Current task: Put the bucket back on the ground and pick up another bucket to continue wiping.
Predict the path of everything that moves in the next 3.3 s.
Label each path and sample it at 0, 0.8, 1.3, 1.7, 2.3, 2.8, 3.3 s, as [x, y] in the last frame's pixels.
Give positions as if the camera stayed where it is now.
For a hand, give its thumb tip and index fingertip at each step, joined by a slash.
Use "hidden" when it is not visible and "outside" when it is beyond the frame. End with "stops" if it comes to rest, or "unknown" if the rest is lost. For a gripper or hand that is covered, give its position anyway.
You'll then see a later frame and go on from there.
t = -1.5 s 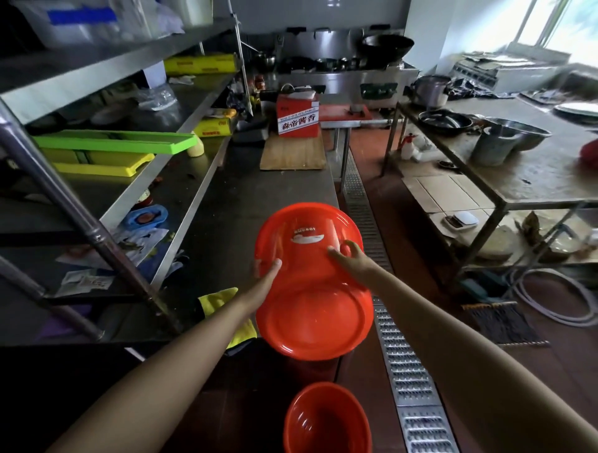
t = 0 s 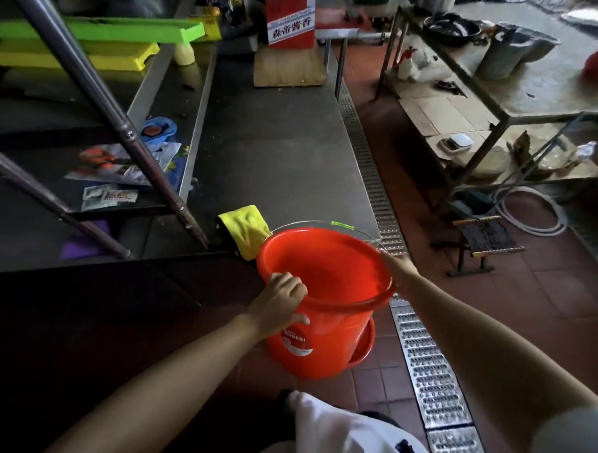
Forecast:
red plastic bucket with green handle grip: [323, 297] [313, 360] [262, 349] [227, 324] [242, 334] [250, 331] [252, 327]
left hand: [310, 326]/[299, 299] [300, 412]/[290, 384] [250, 420]/[254, 386] [200, 359]/[205, 335] [226, 342]/[227, 335] [237, 340]/[238, 332] [242, 337]/[246, 338]
right hand: [373, 252]/[381, 265] [339, 266]/[345, 274] [267, 319]/[270, 322] [240, 321]/[237, 325] [247, 336]/[247, 331] [257, 335]/[255, 327] [268, 333]/[269, 340]

